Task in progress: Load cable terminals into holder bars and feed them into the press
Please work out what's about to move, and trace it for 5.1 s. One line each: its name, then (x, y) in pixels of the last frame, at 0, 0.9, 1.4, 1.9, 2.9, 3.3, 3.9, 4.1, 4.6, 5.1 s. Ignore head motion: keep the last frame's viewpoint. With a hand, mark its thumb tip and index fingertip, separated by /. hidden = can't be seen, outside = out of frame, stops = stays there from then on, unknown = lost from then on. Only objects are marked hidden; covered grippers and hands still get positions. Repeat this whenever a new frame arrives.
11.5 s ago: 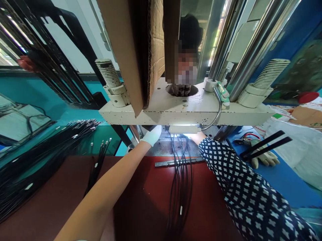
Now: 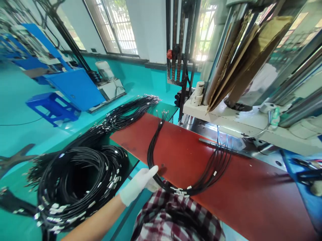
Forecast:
dark metal holder bar: (224, 148) (224, 148) (224, 148) (224, 148) (221, 150) (209, 149) (212, 155) (214, 156) (213, 157) (214, 154)
black cable bundle with terminals: (152, 167) outside hidden hidden outside outside outside outside outside outside
left hand: (156, 171)/(158, 186) outside unknown

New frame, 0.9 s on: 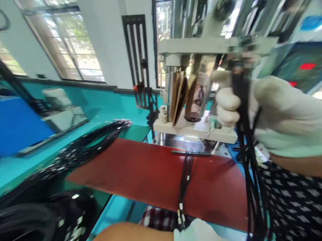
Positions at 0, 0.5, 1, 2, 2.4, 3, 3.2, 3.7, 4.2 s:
dark metal holder bar: (191, 153) (191, 153) (191, 153) (189, 153) (181, 155) (180, 158) (182, 158) (181, 160) (181, 156)
black cable bundle with terminals: (252, 174) outside (298, 222) (235, 216) outside (224, 226) (225, 229) (223, 229) (222, 225)
right hand: (240, 74)/(222, 80) outside outside (195, 172)/(194, 171) (188, 184)/(189, 187) (177, 175)/(179, 180) (177, 177)/(178, 182) (178, 180)/(179, 183) (178, 179)/(179, 182)

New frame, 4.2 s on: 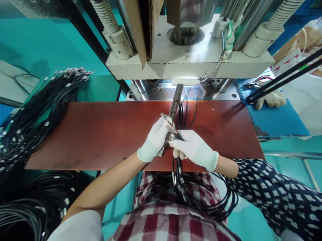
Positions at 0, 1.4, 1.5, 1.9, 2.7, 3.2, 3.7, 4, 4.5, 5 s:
black cable bundle with terminals: (230, 194) (224, 194) (224, 195) (225, 194) (224, 193) (225, 187) (228, 189) (228, 184) (228, 181) (229, 181)
left hand: (170, 121)/(171, 129) (169, 122)/(171, 131) (171, 122)/(171, 132) (170, 120)/(170, 131) (173, 123)/(173, 133) (170, 121)/(171, 132) (174, 125)/(171, 133) (173, 123)/(171, 134) (173, 124)/(173, 133) (179, 130)/(173, 137)
right hand: (171, 144)/(172, 147) (171, 140)/(177, 144) (171, 139)/(174, 143) (175, 135)/(176, 140) (173, 136)/(177, 141) (179, 131)/(179, 134) (176, 130)/(181, 136) (182, 128)/(180, 131) (183, 129)/(185, 133) (181, 128)/(187, 135)

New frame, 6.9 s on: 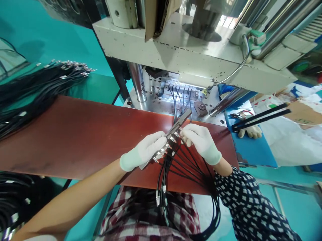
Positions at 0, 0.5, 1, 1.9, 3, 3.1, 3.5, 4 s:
black cable bundle with terminals: (211, 187) (210, 189) (210, 191) (210, 194) (207, 196) (206, 196) (206, 199) (206, 211)
left hand: (167, 138)/(164, 148) (170, 141)/(164, 150) (168, 139)/(170, 149) (171, 145)/(161, 151) (170, 145)/(161, 152) (170, 144)/(161, 152) (170, 142)/(161, 150) (169, 141)/(160, 150)
right hand: (183, 130)/(182, 138) (182, 134)/(182, 143) (183, 132)/(183, 144) (184, 139)/(180, 139) (182, 142)/(184, 144) (179, 145)/(181, 143) (178, 144)/(179, 146) (172, 149)/(174, 151)

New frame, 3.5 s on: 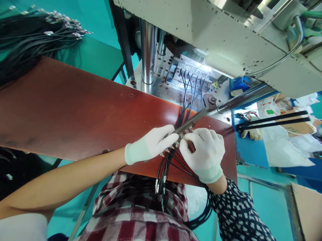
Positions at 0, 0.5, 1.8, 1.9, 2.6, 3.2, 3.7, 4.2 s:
dark metal holder bar: (178, 132) (176, 131) (172, 130) (172, 130) (208, 143) (195, 125) stops
black cable bundle with terminals: (206, 193) (205, 204) (195, 218) (194, 218) (211, 184) (200, 164) stops
black cable bundle with terminals: (163, 173) (163, 173) (163, 173) (163, 173) (172, 155) (170, 135) (174, 129) (176, 142)
left hand: (179, 134)/(168, 141) (178, 133)/(167, 141) (177, 132)/(165, 138) (177, 132)/(165, 139) (191, 102)/(188, 105) (202, 96)/(201, 101) (202, 95)/(201, 100) (207, 122)/(201, 133)
right hand: (186, 137)/(187, 140) (179, 141)/(180, 144) (165, 153)/(168, 158) (165, 153)/(169, 160) (227, 145)/(222, 142) (209, 110)/(204, 110) unknown

